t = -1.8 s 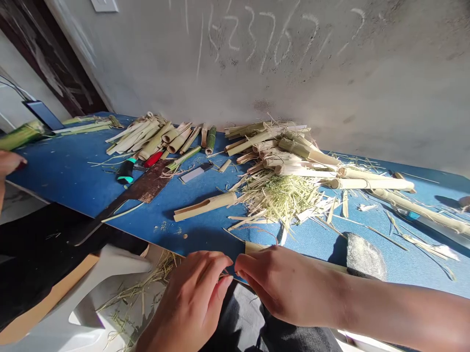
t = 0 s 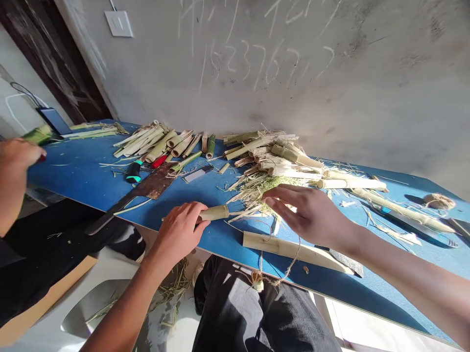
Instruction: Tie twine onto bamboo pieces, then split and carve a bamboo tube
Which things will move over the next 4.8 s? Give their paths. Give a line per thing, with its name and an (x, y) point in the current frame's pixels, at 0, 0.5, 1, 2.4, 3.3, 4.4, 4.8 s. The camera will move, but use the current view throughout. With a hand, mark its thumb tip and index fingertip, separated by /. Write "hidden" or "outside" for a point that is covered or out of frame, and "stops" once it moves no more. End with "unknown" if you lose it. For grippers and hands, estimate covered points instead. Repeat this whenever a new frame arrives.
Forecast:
notched bamboo tube: (201, 215) (198, 219) (201, 218) hidden (237, 279) (285, 277) (257, 282)
piece of twine: (288, 271) (282, 268) (277, 267) (259, 271) hidden hidden hidden
thin threading wire: (257, 221) (236, 213) (232, 213) (249, 248) (273, 291) (281, 264) (283, 255)
right hand: (270, 199)/(264, 203) (249, 207)/(249, 212) (241, 215)/(244, 218) (263, 252)/(254, 255) (304, 298)/(284, 291) (315, 259)/(306, 258) (299, 266)/(289, 261)

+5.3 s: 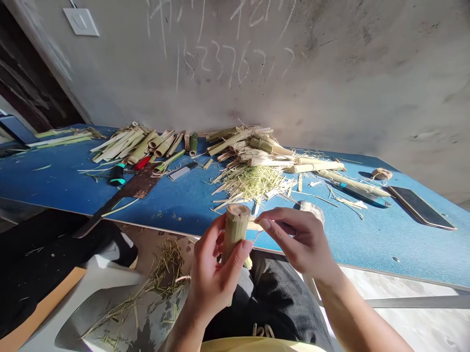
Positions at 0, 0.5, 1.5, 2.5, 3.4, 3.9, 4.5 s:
notched bamboo tube: (234, 238) (240, 238) (226, 264) (241, 271) (239, 274) (230, 279) (228, 272)
piece of twine: hidden (262, 249) hidden (211, 260) (214, 272) (207, 288) (232, 259)
thin threading wire: (253, 222) (236, 232) (213, 245) hidden hidden hidden (204, 195)
left hand: (248, 239)/(236, 216) (254, 239)/(243, 217) (202, 246)/(208, 247) (188, 189)/(192, 189) (186, 295)/(201, 301) (217, 269)/(224, 262) (219, 260)/(230, 265)
right hand: (261, 221)/(256, 228) (258, 220)/(256, 228) (226, 265)/(223, 244) (239, 276)/(234, 254) (239, 284)/(236, 265) (232, 289)/(227, 270) (229, 282)/(231, 265)

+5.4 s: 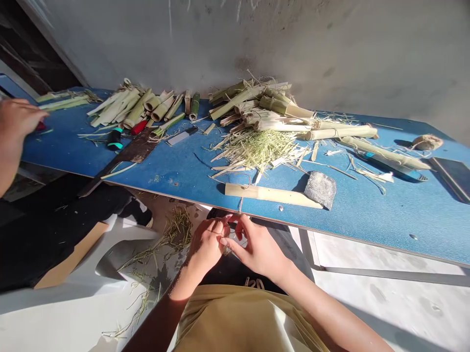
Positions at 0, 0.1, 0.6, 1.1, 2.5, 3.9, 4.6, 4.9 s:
notched bamboo tube: (226, 242) (228, 242) (224, 241) (225, 242) (222, 249) (220, 248) stops
left hand: (224, 228)/(230, 218) (224, 229)/(230, 219) (217, 224)/(224, 217) (215, 225)/(223, 216) (230, 230)/(229, 238) (214, 226)/(215, 225) (219, 235)/(222, 232) (214, 230)/(216, 230)
right hand: (223, 239)/(231, 231) (223, 238)/(228, 231) (227, 233)/(228, 228) (220, 239)/(226, 237) (232, 246)/(233, 250) unknown

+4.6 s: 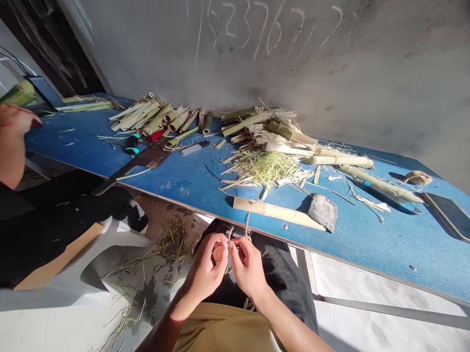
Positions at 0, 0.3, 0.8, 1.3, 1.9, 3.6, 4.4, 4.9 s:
notched bamboo tube: (225, 259) (222, 262) (227, 263) (229, 265) (227, 261) (228, 248) (229, 255) (228, 253)
left hand: (224, 248)/(226, 245) (219, 243)/(221, 243) (223, 245)/(227, 247) (224, 245)/(227, 246) (223, 245)/(225, 246) (218, 225)/(221, 235) (226, 232)/(220, 248) (222, 237)/(222, 247)
right hand: (231, 243)/(228, 251) (227, 246)/(226, 247) (232, 247)/(229, 246) (231, 245)/(228, 247) (232, 243)/(230, 248) (230, 243)/(231, 237) (232, 250)/(231, 254) (234, 243)/(237, 248)

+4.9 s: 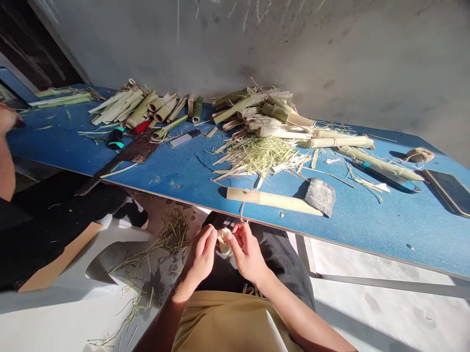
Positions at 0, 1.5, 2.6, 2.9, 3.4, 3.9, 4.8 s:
notched bamboo tube: (224, 243) (227, 239) (225, 255) (219, 262) (224, 246) stops
piece of twine: (222, 234) (224, 227) (226, 266) (218, 269) (217, 256) (223, 234) (225, 229)
left hand: (217, 229)/(218, 238) (219, 236)/(221, 245) (232, 230)/(231, 242) (231, 244)/(229, 250) (223, 231)/(224, 236) (217, 234)/(221, 238) (218, 230)/(221, 231)
right hand: (229, 233)/(232, 238) (232, 226)/(231, 229) (221, 250)/(215, 247) (217, 255)/(211, 254) (226, 241)/(223, 242) (225, 234)/(224, 233) (225, 233)/(225, 239)

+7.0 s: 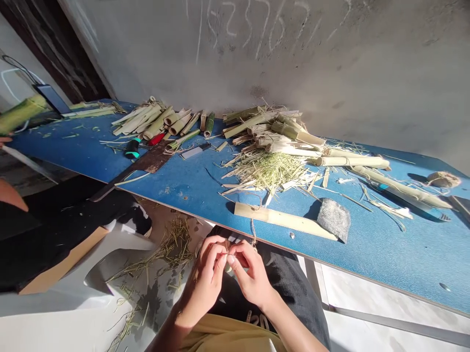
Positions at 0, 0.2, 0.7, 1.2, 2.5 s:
notched bamboo tube: (228, 263) (227, 263) (226, 260) (227, 257) (208, 263)
piece of twine: (228, 247) (226, 247) (220, 268) (224, 253) (192, 259)
left hand: (220, 256)/(226, 258) (218, 253)/(224, 256) (210, 242)/(213, 244) unknown
right hand: (228, 258)/(227, 260) (228, 257)/(226, 261) (233, 254)/(233, 257) (239, 250)/(246, 267) (227, 272)/(228, 282)

